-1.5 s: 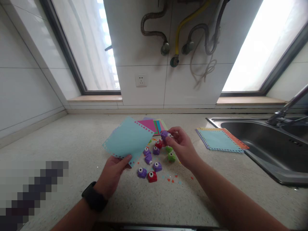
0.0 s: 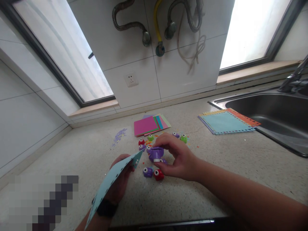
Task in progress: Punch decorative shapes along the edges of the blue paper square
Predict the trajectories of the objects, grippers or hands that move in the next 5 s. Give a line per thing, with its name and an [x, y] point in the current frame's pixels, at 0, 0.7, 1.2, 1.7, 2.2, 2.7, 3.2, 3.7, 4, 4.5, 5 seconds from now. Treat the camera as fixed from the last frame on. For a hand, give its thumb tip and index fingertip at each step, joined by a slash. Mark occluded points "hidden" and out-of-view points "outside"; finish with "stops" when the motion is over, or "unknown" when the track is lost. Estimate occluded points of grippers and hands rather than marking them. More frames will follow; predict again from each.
light blue paper square: hidden [119, 159] [131, 143] [134, 143] [134, 143] [134, 143] [134, 142] [133, 142] [133, 142] [131, 142] [134, 142]
purple craft punch: [157, 154] [155, 152] [153, 150] [149, 156] [147, 159] [147, 160] [147, 160] [147, 160] [147, 161] [151, 154] [157, 155]
right hand: [157, 164]/[155, 149] [153, 160]/[153, 146] [150, 152]/[151, 150] [146, 157]/[149, 157] [145, 160]/[149, 163] [145, 160]/[149, 164] [145, 161]/[149, 167] [144, 161]/[148, 165] [144, 162]/[149, 165] [149, 153]/[154, 156] [156, 147]/[159, 150]

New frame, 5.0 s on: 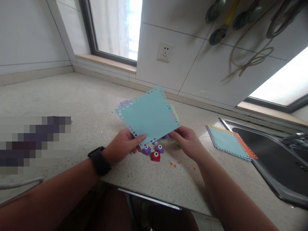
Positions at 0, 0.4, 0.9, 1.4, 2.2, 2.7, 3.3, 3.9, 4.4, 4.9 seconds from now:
light blue paper square: [149, 116] [151, 118] [152, 120] [153, 121] stops
left hand: [146, 137]/[140, 147] [145, 135]/[141, 143] [145, 134]/[141, 143] [142, 130]/[140, 139] [141, 130]/[141, 138] [141, 130]/[141, 140] [142, 130]/[141, 140] [140, 127]/[140, 138] [140, 129]/[140, 138] [138, 127]/[139, 139]
right hand: [169, 132]/[167, 136] [165, 144]/[163, 142] [166, 142]/[163, 144] [168, 139]/[169, 143] [174, 135]/[171, 137] [175, 135]/[172, 137] [173, 135]/[172, 137] [176, 133]/[171, 132] [175, 128]/[171, 128] [175, 128]/[174, 129]

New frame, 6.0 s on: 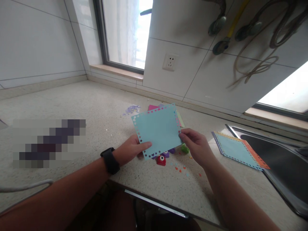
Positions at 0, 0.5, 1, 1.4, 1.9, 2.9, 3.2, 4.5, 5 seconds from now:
light blue paper square: [158, 130] [152, 126] [150, 125] [148, 126] [139, 124] [139, 127] [141, 127] [151, 126] [151, 126]
green craft punch: [184, 149] [184, 149] [189, 147] [214, 127] [222, 138] [201, 142] [193, 140] [167, 143] [165, 144]
left hand: [152, 143]/[150, 148] [151, 140]/[145, 147] [153, 140]/[144, 149] [151, 142]/[144, 148] [150, 140]/[141, 146] [148, 141]/[140, 149] [147, 142]/[139, 152] [154, 144]/[149, 146] [154, 145]/[149, 147]
right hand: [179, 135]/[178, 135] [188, 132]/[186, 133] [186, 148]/[187, 146] [197, 131]/[198, 128] [193, 150]/[199, 134] [180, 154]/[187, 138] [176, 148]/[180, 138] [165, 144]/[165, 148] [163, 144]/[164, 150]

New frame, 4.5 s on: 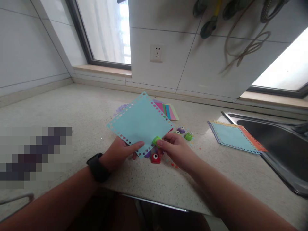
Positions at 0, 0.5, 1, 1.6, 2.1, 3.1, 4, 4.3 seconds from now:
light blue paper square: [141, 124] [140, 124] [140, 123] [140, 123] [140, 123] [140, 123] [139, 121] [137, 118]
green craft punch: [156, 141] [155, 142] [156, 143] [156, 143] [160, 139] [172, 137] [171, 140] [171, 140]
left hand: [145, 143]/[140, 145] [145, 144]/[139, 146] [145, 144]/[140, 146] [145, 144]/[140, 147] [144, 144]/[139, 149] [142, 140]/[138, 144] [141, 138]/[138, 144] [141, 137]/[138, 141]
right hand: [156, 141]/[157, 146] [154, 142]/[156, 147] [153, 143]/[156, 147] [152, 143]/[155, 147] [158, 138]/[161, 143] [170, 130]/[171, 135] [174, 131]/[171, 130] [174, 127]/[170, 120]

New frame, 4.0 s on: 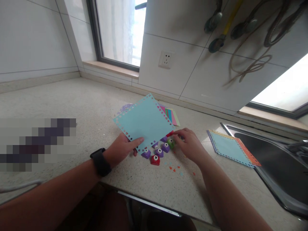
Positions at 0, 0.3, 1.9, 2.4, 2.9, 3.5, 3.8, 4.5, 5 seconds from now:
light blue paper square: [144, 122] [143, 119] hidden hidden [130, 124] [138, 125] [143, 125] [146, 125] [146, 125]
red craft punch: [170, 134] [170, 134] [184, 138] [179, 144] [173, 143] [168, 137] [166, 138] [160, 142] [159, 142]
right hand: [175, 135]/[172, 134] [176, 132]/[172, 125] [180, 143]/[195, 134] [176, 151]/[194, 141] [173, 151]/[184, 140] [170, 141]/[172, 136] [168, 140]/[166, 138] [161, 141]/[160, 145] [159, 140]/[159, 146]

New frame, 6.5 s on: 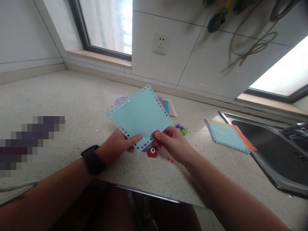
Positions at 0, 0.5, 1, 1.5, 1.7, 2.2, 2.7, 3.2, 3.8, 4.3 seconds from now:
light blue paper square: [141, 117] [141, 116] [138, 116] [138, 115] [139, 114] [138, 113] [127, 108] stops
red craft punch: [156, 135] [157, 136] [167, 128] [172, 123] [171, 123] [167, 123] [164, 124] hidden hidden hidden
left hand: [143, 136]/[142, 135] [143, 137]/[141, 137] [141, 134]/[136, 140] [141, 133]/[137, 138] [140, 132]/[138, 138] [141, 132]/[138, 137] [136, 126]/[135, 131] stops
right hand: [154, 133]/[156, 139] [155, 134]/[157, 139] [167, 123]/[167, 128] [173, 119]/[171, 123] [172, 122]/[171, 125] [170, 124]/[169, 129] [169, 124]/[167, 123] [160, 139]/[150, 136] [158, 136]/[153, 131] [158, 147]/[156, 143]

